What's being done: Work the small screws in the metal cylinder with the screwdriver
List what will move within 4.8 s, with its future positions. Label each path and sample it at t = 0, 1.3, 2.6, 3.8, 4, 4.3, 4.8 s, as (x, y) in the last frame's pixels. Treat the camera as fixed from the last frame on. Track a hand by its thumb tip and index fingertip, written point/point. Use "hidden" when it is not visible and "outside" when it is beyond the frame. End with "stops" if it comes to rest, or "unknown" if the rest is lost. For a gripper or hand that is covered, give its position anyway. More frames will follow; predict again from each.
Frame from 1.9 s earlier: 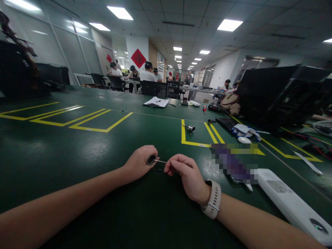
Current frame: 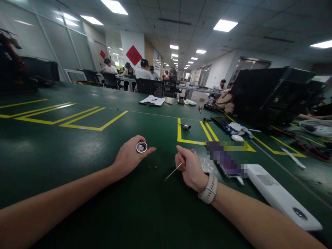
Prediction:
metal cylinder: (141, 147) (150, 152) (149, 152) (152, 156) (153, 158) stops
purple-handled screwdriver: (178, 167) (167, 164) (173, 164) (170, 176) (170, 177) stops
left hand: (155, 148)/(145, 146) (155, 155)/(154, 147) (151, 153)/(153, 146) (155, 155)/(155, 150) (155, 158)/(157, 152) (156, 159)/(158, 153) (156, 157)/(160, 154)
right hand: (177, 146)/(184, 163) (161, 165)/(161, 169) (170, 153)/(168, 166) (163, 172)/(159, 179) stops

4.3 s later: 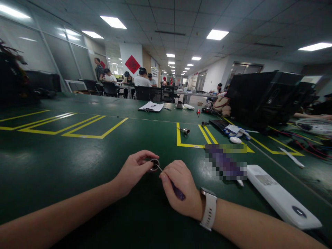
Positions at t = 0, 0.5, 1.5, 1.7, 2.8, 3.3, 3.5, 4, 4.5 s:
purple-handled screwdriver: (170, 182) (170, 183) (167, 174) (171, 176) (167, 178) (170, 185) (169, 182) (165, 185) (163, 188)
left hand: (156, 164)/(159, 158) (157, 162)/(160, 159) (150, 155)/(154, 152) (149, 154)/(154, 152) (150, 155)/(154, 153) (150, 155)/(154, 153) (150, 155)/(154, 153) (155, 162)/(157, 155) (155, 161)/(155, 157)
right hand: (163, 177)/(160, 184) (163, 178)/(160, 185) (162, 169)/(161, 182) (164, 169)/(166, 184) (160, 171)/(162, 186) (161, 180)/(165, 193) (162, 180)/(162, 188) (158, 184)/(156, 187) (156, 187)/(155, 190)

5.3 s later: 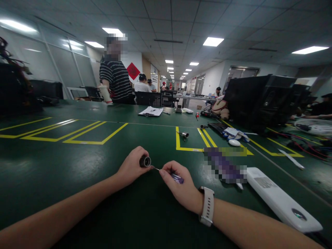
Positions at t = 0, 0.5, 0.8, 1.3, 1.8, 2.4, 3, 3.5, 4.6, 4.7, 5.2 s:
metal cylinder: (146, 161) (144, 164) (146, 170) stops
purple-handled screwdriver: (168, 174) (165, 175) (165, 176) (164, 171) (163, 171) (164, 173) (163, 170) (165, 175) (163, 173) (163, 171) (163, 170)
left hand: (153, 166)/(148, 160) (153, 165)/(146, 167) (153, 168)/(148, 171) stops
right hand: (161, 172)/(162, 176) (159, 179)/(157, 178) (160, 176)/(157, 179) (163, 171)/(159, 175) (164, 169)/(161, 174) (161, 172)/(158, 177) (164, 170)/(161, 174) (160, 173)/(157, 179) (161, 172)/(158, 177) (163, 170)/(160, 176) (164, 168)/(161, 173)

